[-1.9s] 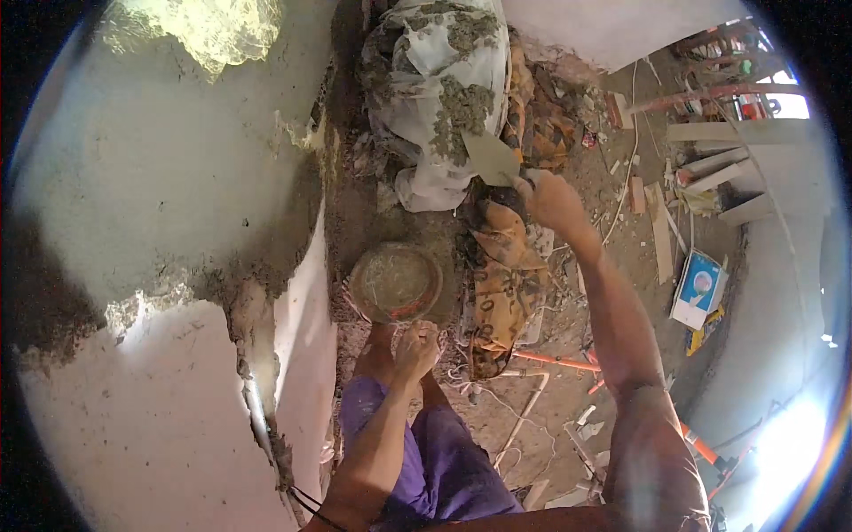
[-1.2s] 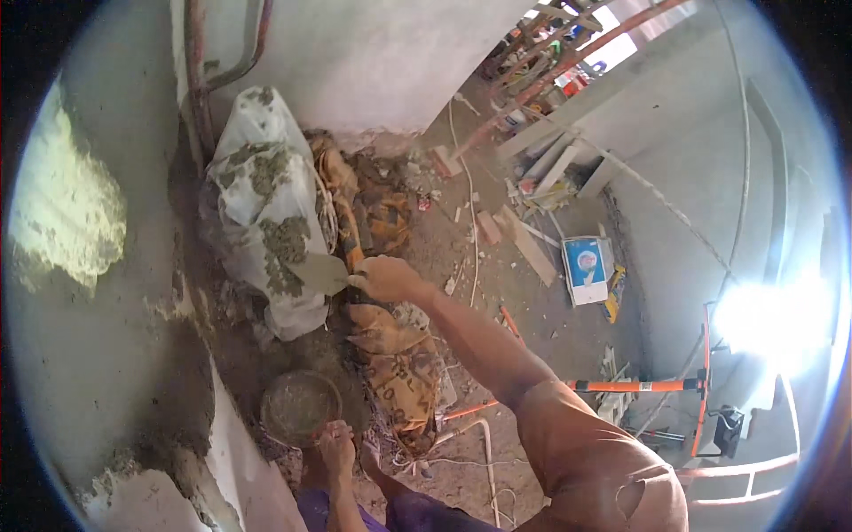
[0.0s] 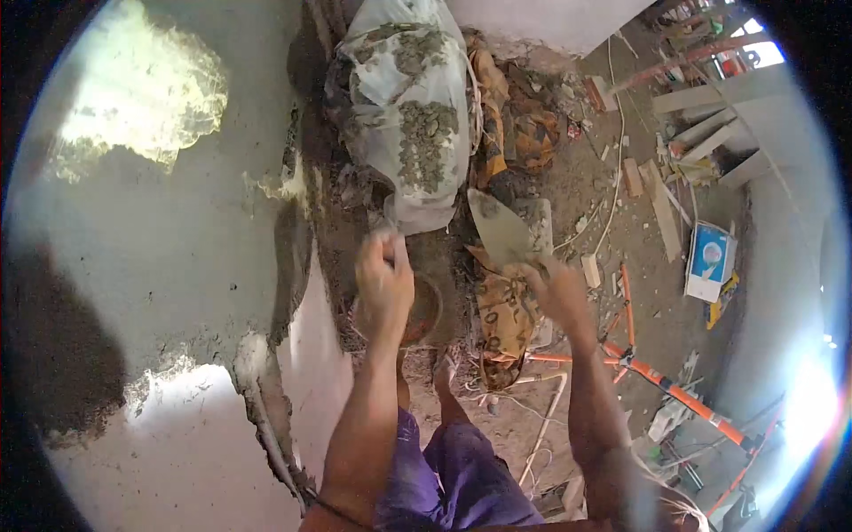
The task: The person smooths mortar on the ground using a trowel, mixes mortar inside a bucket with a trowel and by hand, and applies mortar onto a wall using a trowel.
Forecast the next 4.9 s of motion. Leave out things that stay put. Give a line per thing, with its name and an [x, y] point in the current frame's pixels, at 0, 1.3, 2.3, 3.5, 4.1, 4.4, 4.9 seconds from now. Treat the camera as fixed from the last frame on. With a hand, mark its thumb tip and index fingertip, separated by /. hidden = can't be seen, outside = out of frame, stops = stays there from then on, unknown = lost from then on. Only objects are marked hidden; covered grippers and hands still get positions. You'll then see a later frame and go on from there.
pointed metal trowel with wooden handle: [507, 239] hidden [538, 401] [509, 355] [528, 413] [533, 404] [525, 389]
left hand: [395, 239]/[390, 238] [392, 128]/[389, 120] [434, 314]/[430, 314] [382, 420]/[380, 414] [524, 383]/[520, 373] [579, 395]/[568, 370] [433, 382]/[431, 386]
right hand: [521, 270]/[527, 257] [523, 399]/[527, 391] [537, 433]/[539, 420] [519, 395]/[529, 378] [520, 440]/[523, 433] [523, 429]/[528, 422] [523, 416]/[528, 411]

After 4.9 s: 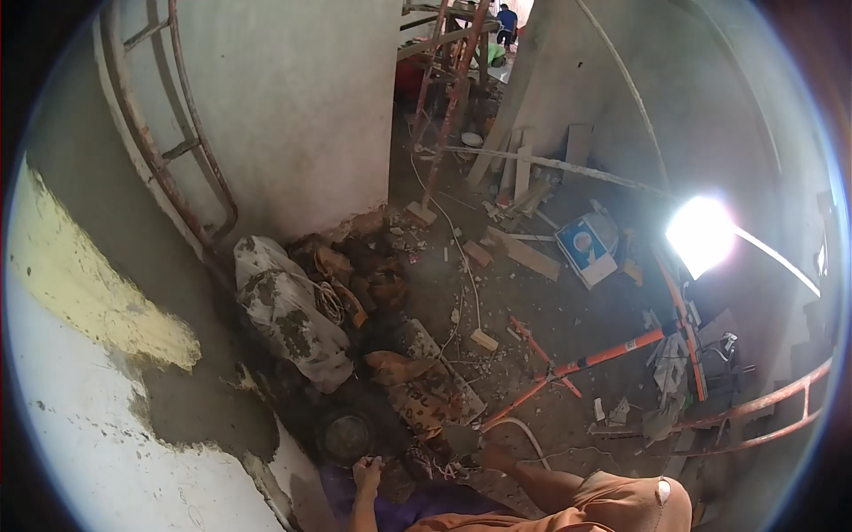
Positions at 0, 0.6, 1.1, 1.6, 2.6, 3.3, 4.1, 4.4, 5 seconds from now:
pointed metal trowel with wooden handle: [465, 440] [410, 399] [334, 322] [318, 309] [327, 325] [320, 330] [319, 338] [329, 343] [338, 349]
left hand: [382, 459]/[382, 462] [352, 465]/[343, 461] [322, 421]/[311, 418] [303, 347]/[291, 347] [294, 329]/[285, 322] [302, 329]/[290, 320] [301, 333]/[293, 322] [291, 342]/[286, 333] [317, 339]/[312, 335]
right hand: [474, 458]/[482, 453] [422, 413]/[430, 405] [361, 334]/[362, 322] [342, 319]/[338, 311] [345, 342]/[347, 332] [327, 348]/[332, 339] [328, 355]/[335, 350] [341, 357]/[350, 355] [351, 364]/[358, 358]

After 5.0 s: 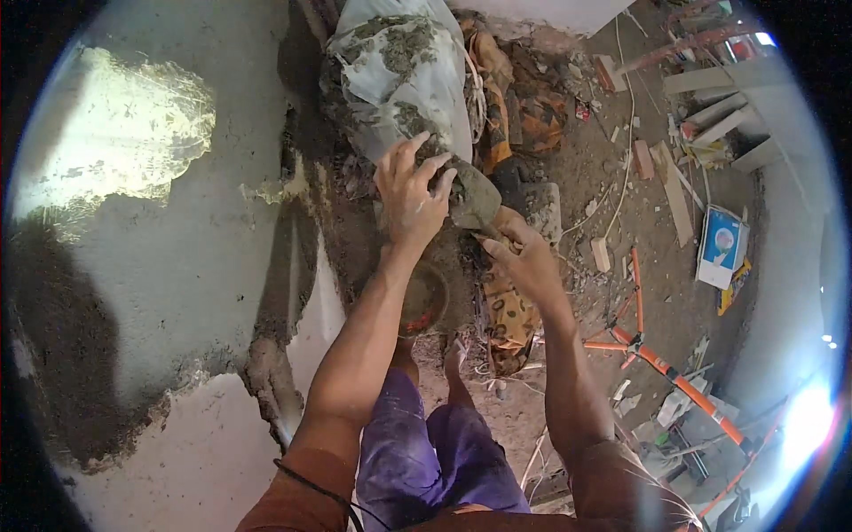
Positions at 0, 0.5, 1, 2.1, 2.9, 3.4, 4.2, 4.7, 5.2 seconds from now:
pointed metal trowel with wooden handle: [475, 202] [471, 207] [474, 215] [473, 240] [469, 251] [465, 265] [503, 263] [492, 269] [485, 274]
left hand: [448, 171]/[443, 160] [440, 166]/[436, 164] [400, 185]/[400, 184] [437, 207]/[431, 204] [454, 227]/[447, 223] [439, 288]/[434, 284] [436, 266]/[425, 251] [480, 280]/[474, 275] [416, 263]/[405, 257]
right hand: [488, 243]/[498, 232] [489, 249]/[500, 239] [492, 258]/[501, 243] [492, 287]/[502, 270] [485, 295]/[497, 279] [485, 308]/[496, 295] [520, 312]/[526, 302] [503, 319]/[511, 307] [499, 322]/[509, 309]

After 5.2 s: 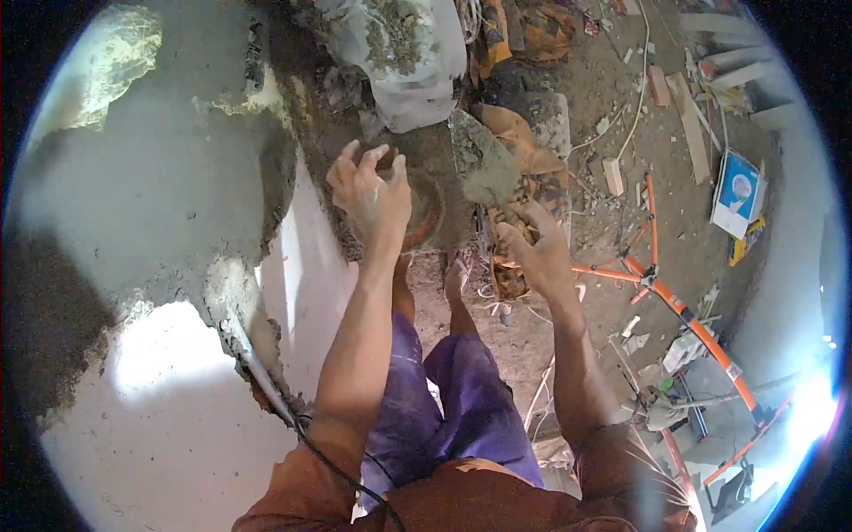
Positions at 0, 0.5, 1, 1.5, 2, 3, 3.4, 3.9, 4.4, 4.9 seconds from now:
pointed metal trowel with wooden handle: [490, 172] [493, 172] [490, 171] [487, 190] [461, 194] [489, 118] [459, 33] outside outside outside
left hand: [407, 158]/[394, 152] [466, 157]/[458, 145] [467, 153]/[464, 151] [348, 226]/[339, 228] [327, 207]/[322, 212] [335, 216]/[336, 223] [361, 207]/[357, 212] [378, 222]/[372, 225] [374, 237]/[361, 235] [369, 243]/[364, 249]
right hand: [507, 228]/[519, 214] [503, 229]/[517, 212] [503, 231]/[512, 213] [502, 235]/[510, 219] [484, 240]/[494, 223] [504, 183]/[508, 165] [504, 52]/[508, 40] [443, 18]/[452, 20] [412, 30]/[432, 30] [342, 15]/[363, 19]

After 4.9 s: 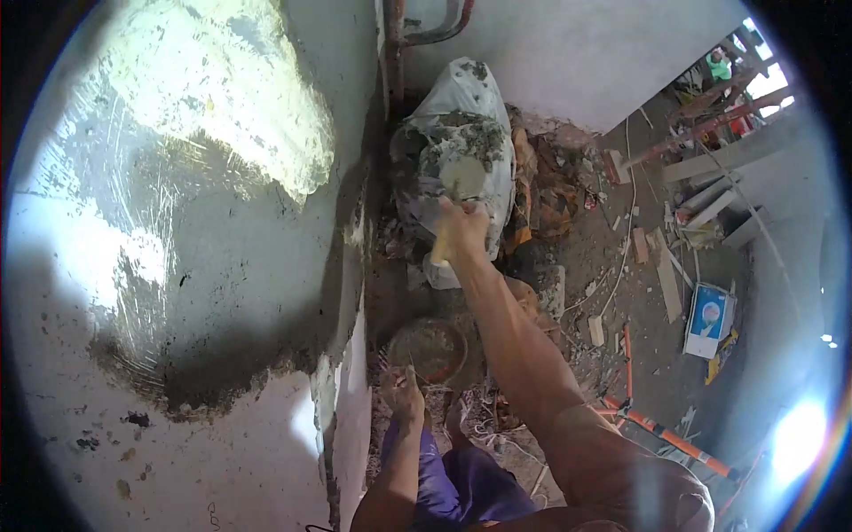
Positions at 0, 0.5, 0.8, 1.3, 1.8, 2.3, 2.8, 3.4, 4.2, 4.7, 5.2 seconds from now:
pointed metal trowel with wooden handle: [462, 181] [478, 184] [484, 200] [489, 333] [510, 387] [549, 405] [429, 268] [401, 205] [402, 246] [402, 268] [428, 270]
left hand: [411, 369]/[406, 373] [408, 403]/[401, 403] [410, 406]/[405, 408] [409, 418]/[401, 421] [410, 417]/[405, 421] [379, 432]/[376, 427] [440, 438]/[413, 424] [437, 431]/[411, 417] [429, 430]/[407, 417] [429, 430]/[410, 416] [425, 436]/[408, 421]
right hand: [446, 196]/[455, 202] [455, 211]/[472, 211] [476, 241]/[491, 230] [490, 370]/[499, 356] [520, 417]/[525, 400] [553, 427]/[556, 421] [434, 287]/[438, 276] [395, 227]/[401, 209] [395, 267]/[400, 244] [411, 283]/[406, 261] [413, 289]/[412, 270]

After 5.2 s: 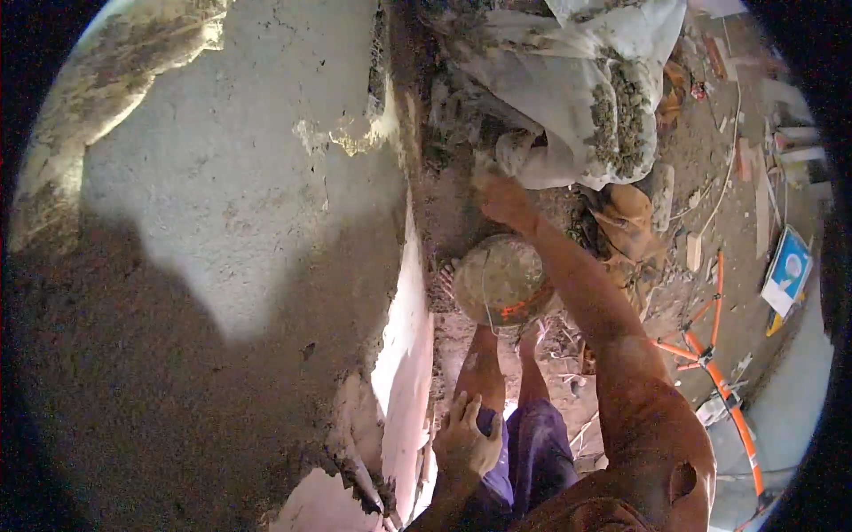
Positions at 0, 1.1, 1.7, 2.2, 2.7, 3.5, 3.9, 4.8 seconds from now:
pointed metal trowel with wooden handle: [483, 165] [478, 183] [478, 171] [475, 173] [458, 202] [466, 173] [484, 183] [572, 371]
left hand: [491, 421]/[469, 398] [494, 422]/[473, 405] [500, 424]/[478, 407] [502, 428]/[481, 415] [507, 428]/[486, 416] [512, 430]/[491, 418] [513, 429]/[491, 417] [494, 298]/[493, 291]
right hand: [465, 192]/[460, 168] [485, 210]/[484, 187] [473, 202]/[471, 181] [477, 201]/[478, 179] [485, 215]/[488, 202] [486, 189]/[480, 171] [509, 219]/[510, 196] [562, 416]/[570, 403]

